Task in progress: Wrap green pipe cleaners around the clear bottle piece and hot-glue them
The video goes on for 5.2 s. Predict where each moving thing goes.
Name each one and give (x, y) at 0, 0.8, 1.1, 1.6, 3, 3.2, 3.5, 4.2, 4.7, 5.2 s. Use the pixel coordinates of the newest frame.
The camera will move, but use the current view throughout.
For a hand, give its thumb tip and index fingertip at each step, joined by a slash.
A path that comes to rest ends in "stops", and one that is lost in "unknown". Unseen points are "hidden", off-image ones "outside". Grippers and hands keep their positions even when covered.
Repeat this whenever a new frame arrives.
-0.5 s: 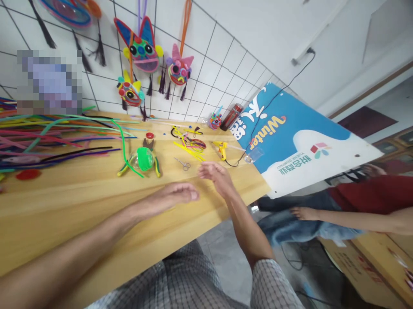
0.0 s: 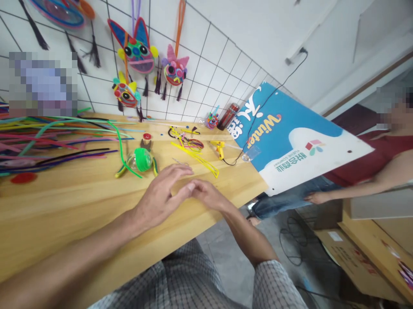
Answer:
left hand: (195, 186)/(195, 181) (175, 170)/(190, 164) (204, 211)/(202, 178) (202, 215)/(204, 184) (166, 180)/(167, 185) (164, 181)/(166, 185) (163, 181)/(166, 185) (179, 180)/(176, 183) (183, 176)/(180, 181) (187, 183)/(185, 188)
right hand: (185, 191)/(185, 193) (175, 187)/(173, 152) (208, 151)/(185, 141) (215, 183)/(171, 183) (177, 191)/(175, 189) (175, 187)/(175, 188) (167, 184)/(168, 183) (179, 179)/(174, 177) (183, 176)/(177, 180) (186, 183)/(182, 181)

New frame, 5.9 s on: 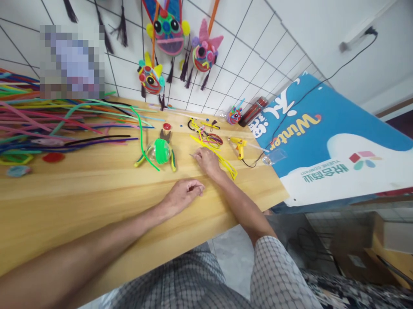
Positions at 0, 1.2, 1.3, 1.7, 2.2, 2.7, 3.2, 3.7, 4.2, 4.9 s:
small metal scissors: (195, 157) (197, 177) (198, 181) stops
yellow hot glue gun: (239, 145) (239, 145) (239, 145) (239, 145) (239, 145) (239, 145) (239, 145) (239, 145) (239, 144) (218, 146)
left hand: (202, 190)/(203, 194) (196, 184)/(192, 193) (195, 186)/(190, 195) (192, 184)/(189, 189) (193, 184)/(188, 188) (194, 185)/(189, 188) (195, 186)/(191, 187) stops
right hand: (195, 156)/(194, 157) (190, 156)/(191, 157) (186, 158)/(186, 159) (207, 139)/(207, 141) (228, 136)/(229, 141) (223, 139)/(222, 141) (208, 146)/(205, 144) (207, 142)/(203, 140) (236, 152)/(240, 153) (219, 151)/(218, 149)

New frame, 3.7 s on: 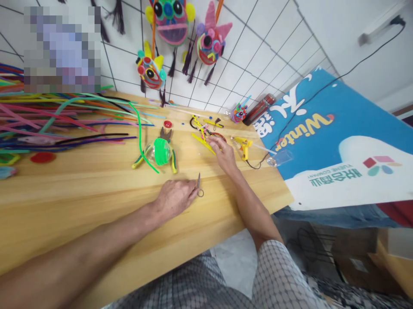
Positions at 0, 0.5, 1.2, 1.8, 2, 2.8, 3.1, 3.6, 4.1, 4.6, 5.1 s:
yellow hot glue gun: (245, 146) (244, 144) (223, 147) (219, 150) (218, 151) (214, 152) (213, 153) (214, 151) (213, 151) (206, 153) (205, 154)
left hand: (197, 189)/(193, 190) (197, 190)/(192, 190) (198, 192)/(195, 190) (187, 196)/(181, 202) stops
right hand: (210, 142)/(206, 140) (240, 153)/(245, 153) (223, 152)/(222, 150) (220, 156)/(217, 150) (220, 157)/(217, 151) (215, 159)/(219, 160) (215, 159)/(218, 160) (215, 158)/(218, 159) (214, 158)/(218, 159) (207, 159)/(210, 160) (206, 159)/(208, 160)

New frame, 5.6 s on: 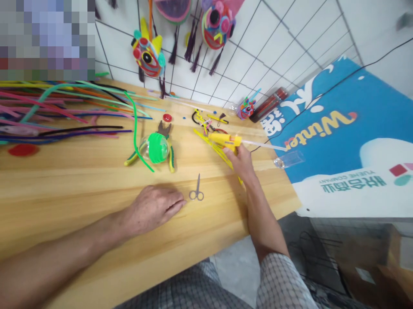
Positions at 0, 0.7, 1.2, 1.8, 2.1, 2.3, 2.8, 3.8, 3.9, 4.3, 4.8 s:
yellow hot glue gun: (226, 141) (213, 148) (208, 149) (217, 142) (259, 131) (252, 136) (249, 140) stops
right hand: (224, 147)/(226, 146) (213, 154)/(217, 156) (209, 156)/(211, 156) (217, 150)/(218, 148) (254, 137)/(254, 140) (250, 140)/(250, 144) (246, 145)/(248, 145) (237, 185)/(238, 177) (240, 191)/(240, 185) (204, 174)/(204, 178) (164, 159)/(167, 143)

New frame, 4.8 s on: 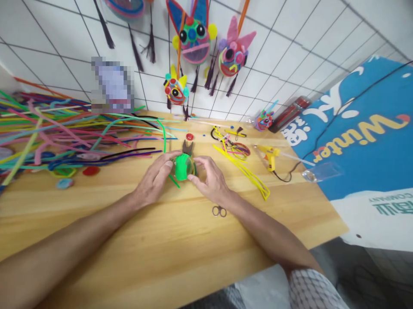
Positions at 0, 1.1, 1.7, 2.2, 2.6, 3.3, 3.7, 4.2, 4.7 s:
left hand: (171, 162)/(181, 155) (178, 166)/(181, 157) (184, 179)/(185, 158) (186, 179)/(185, 156) (187, 177)/(183, 152) stops
right hand: (188, 176)/(191, 161) (188, 181)/(188, 162) (190, 178)/(186, 168) (192, 175)/(191, 166) (194, 173)/(193, 164) (206, 171)/(204, 163) (218, 214)/(216, 214) (217, 174)/(210, 172) (211, 178)/(205, 174)

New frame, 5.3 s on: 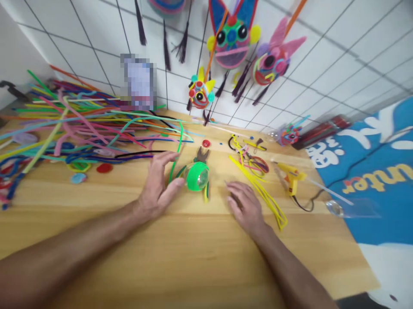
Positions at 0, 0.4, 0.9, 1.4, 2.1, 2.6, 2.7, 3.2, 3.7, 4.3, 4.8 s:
green pipe cleaner: (178, 151) (178, 151) (172, 158) (191, 183) (193, 236) (208, 222) (213, 219) (216, 216) (232, 270) (233, 228) (231, 227)
left hand: (184, 178)/(180, 158) (169, 151)/(171, 161) (174, 163)/(167, 168) (198, 180)/(190, 175) (215, 232)/(196, 237) (216, 227)/(196, 238) (216, 228)/(196, 240) (216, 224)/(194, 235) (224, 290)/(197, 283) (215, 246)/(202, 256) (213, 244)/(206, 257)
right hand: (228, 196)/(222, 188) (226, 193)/(221, 188) (226, 191)/(221, 185) (228, 195)/(224, 186) (228, 210)/(221, 209) (241, 191)/(232, 190) (241, 188)/(232, 187) (253, 187)/(254, 176) (250, 264)/(235, 252) (250, 204)/(242, 213) (236, 226)/(227, 225)

